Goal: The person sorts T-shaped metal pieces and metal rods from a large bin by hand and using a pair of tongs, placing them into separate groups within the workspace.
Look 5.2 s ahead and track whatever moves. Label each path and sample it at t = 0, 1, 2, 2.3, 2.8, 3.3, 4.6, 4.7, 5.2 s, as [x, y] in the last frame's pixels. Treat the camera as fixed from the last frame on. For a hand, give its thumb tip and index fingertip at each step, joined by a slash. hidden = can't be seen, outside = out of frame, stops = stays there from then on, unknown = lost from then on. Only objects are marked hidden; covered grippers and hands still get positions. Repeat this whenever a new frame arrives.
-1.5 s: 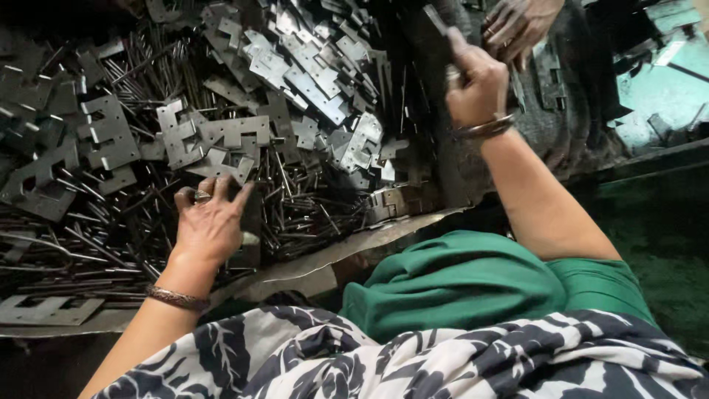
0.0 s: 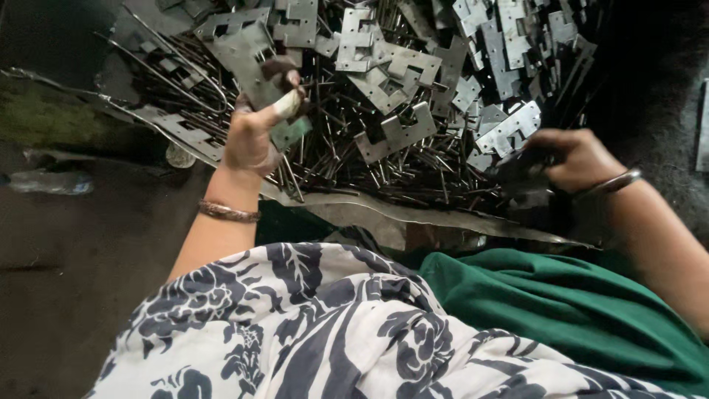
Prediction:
notched metal hinge plate: [260, 83] [292, 106] [406, 128] [523, 96] outside outside outside stops
notched metal hinge plate: [523, 166] [467, 136] [445, 127] [522, 100] outside hidden outside stops
notched metal hinge plate: [395, 133] [395, 133] [395, 133] [395, 133] [395, 133] [316, 78] [376, 79] [374, 115] [425, 159]
notched metal hinge plate: hidden hidden hidden hidden hidden hidden [566, 96] [545, 110] [460, 128]
left hand: [298, 104]/[301, 83] [292, 94]/[300, 82] [388, 114]/[408, 100] [414, 118]/[426, 111] [386, 159]/[407, 140] [307, 84]/[312, 68] [387, 100]/[396, 91] [385, 104]/[395, 88] [419, 130]/[440, 127]
right hand: [542, 171]/[524, 153] [472, 151]/[454, 114] [448, 159]/[440, 133] [495, 138]/[488, 98] [707, 126]/outside outside [552, 108]/[555, 88] [541, 116]/[542, 92] [468, 150]/[461, 106]

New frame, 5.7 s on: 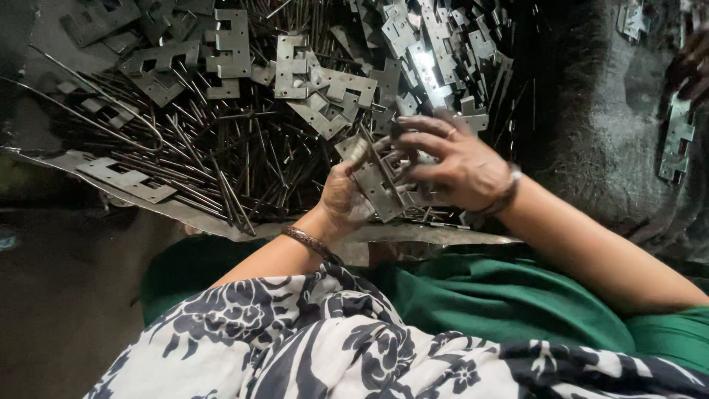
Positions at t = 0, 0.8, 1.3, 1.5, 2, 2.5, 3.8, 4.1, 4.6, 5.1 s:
notched metal hinge plate: [371, 177] [684, 69] [641, 120] [641, 120] [641, 120] [641, 120] [641, 120] [641, 120] hidden hidden
notched metal hinge plate: [385, 172] [685, 68] [641, 120] [641, 120] [641, 120] [641, 120] [641, 120] [641, 120] hidden hidden
notched metal hinge plate: [319, 114] [327, 112] [362, 135] [291, 101] [281, 127] [295, 75] [640, 120] [640, 120] [640, 120] hidden
notched metal hinge plate: hidden hidden hidden hidden [485, 119] [468, 117] [640, 120] [640, 120] [640, 120] hidden
notched metal hinge plate: [349, 86] [349, 86] [349, 86] [349, 86] [349, 86] [349, 86] hidden [335, 112] [298, 80] [298, 133]
left hand: [357, 141]/[389, 139] [329, 143]/[330, 124] [353, 130]/[366, 130] [285, 134]/[284, 52] [293, 129]/[297, 128] [303, 88]/[312, 80] [364, 128]/[360, 85] [339, 142]/[349, 131] [252, 92]/[250, 81] [306, 133]/[311, 125]
right hand: [420, 177]/[407, 177] [646, 109]/[673, 72] [459, 148]/[438, 111] [459, 141]/[439, 118] [495, 121]/[483, 118] [467, 137]/[464, 119] [568, 124]/[571, 99] [448, 157]/[420, 134] [463, 158]/[446, 135] [475, 156]/[458, 136]

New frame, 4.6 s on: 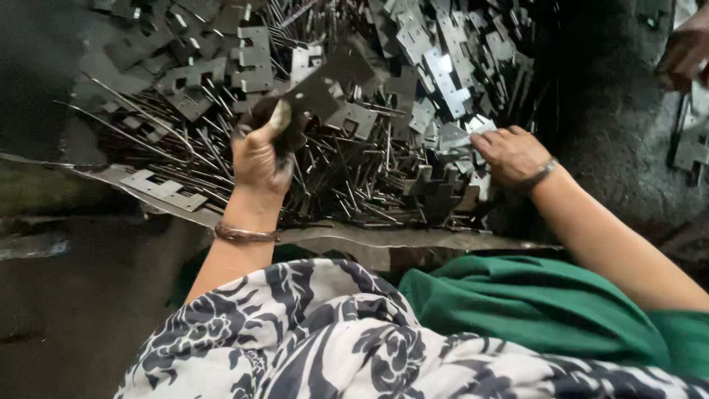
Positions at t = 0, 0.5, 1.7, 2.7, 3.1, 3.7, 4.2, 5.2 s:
notched metal hinge plate: [327, 86] [324, 137] [524, 120] [670, 120] [670, 120] hidden hidden hidden
notched metal hinge plate: [465, 133] [473, 140] [521, 121] [670, 120] [670, 120] hidden hidden hidden
notched metal hinge plate: hidden hidden hidden hidden [324, 128] [356, 134] [448, 109] [696, 125]
notched metal hinge plate: hidden hidden hidden hidden [486, 134] [479, 120] [448, 109] [696, 125]
thin metal rod: hidden hidden hidden [334, 126] [325, 131] [357, 116] hidden hidden
left hand: [282, 99]/[280, 88] [331, 136]/[337, 128] [327, 111]/[323, 104] [328, 149]/[317, 125] [343, 152]/[350, 123] [374, 127]/[384, 125] [409, 128]/[384, 99] [386, 110]/[383, 91]
right hand: [491, 161]/[473, 137] [505, 158]/[487, 137] [537, 144]/[533, 110] [490, 159]/[487, 126] [501, 147]/[497, 130] [490, 129]/[483, 98] [471, 140]/[461, 107] [492, 116]/[472, 74]

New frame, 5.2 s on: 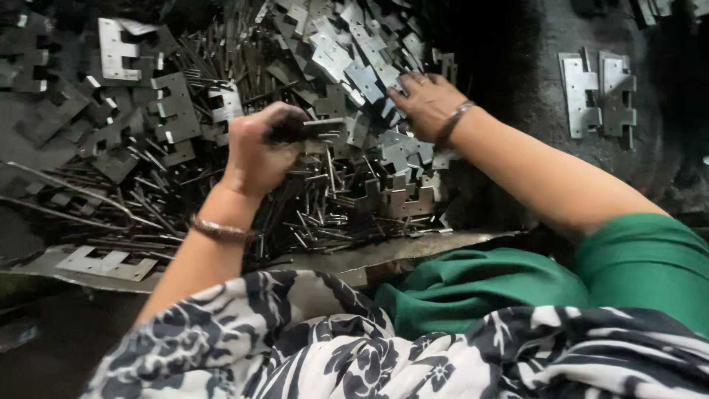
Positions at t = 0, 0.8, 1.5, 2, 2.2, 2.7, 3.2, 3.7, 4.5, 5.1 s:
notched metal hinge plate: [310, 126] [298, 163] [328, 172] [424, 116] [495, 72] [576, 89] [576, 89] [576, 89] hidden hidden
notched metal hinge plate: hidden [431, 122] [352, 178] [424, 116] [495, 72] [576, 89] [576, 89] [576, 89] hidden hidden
notched metal hinge plate: hidden hidden hidden hidden hidden hidden [159, 162] [236, 173] [245, 165] [399, 136]
notched metal hinge plate: hidden hidden hidden hidden hidden hidden hidden hidden [420, 100] [399, 136]
left hand: [309, 139]/[301, 121] [310, 163]/[313, 161] [307, 141]/[347, 139] [321, 150]/[291, 124] [315, 158]/[289, 142] [325, 161]/[323, 157] [197, 174]/[176, 128] [252, 175]/[255, 178] [250, 144]/[261, 131] [341, 143]/[309, 109]
right hand: [420, 121]/[392, 86] [468, 116]/[459, 111] [378, 195]/[367, 173] [447, 130]/[435, 113] [511, 98]/[521, 68] [487, 112]/[484, 89] [431, 159]/[412, 130] [428, 169]/[413, 138] [430, 102]/[426, 93] [420, 146]/[410, 117]

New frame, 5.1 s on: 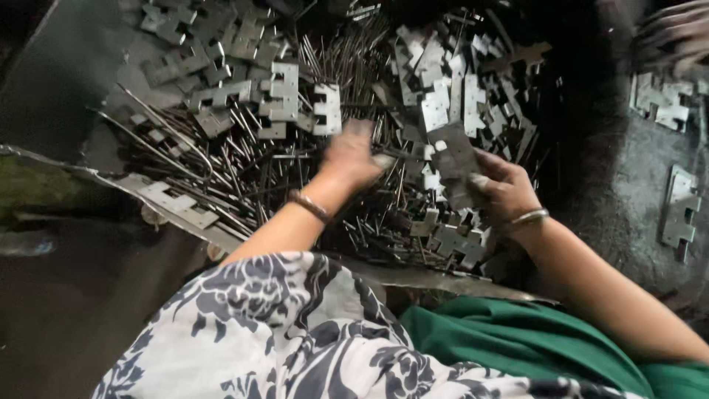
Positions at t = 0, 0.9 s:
notched metal hinge plate: [454, 164] [644, 155]
notched metal hinge plate: [454, 164] [644, 155]
notched metal hinge plate: [328, 110] [394, 124]
left hand: [391, 159]/[369, 121] [357, 113]/[354, 104]
right hand: [471, 178]/[465, 149] [468, 206]/[467, 180]

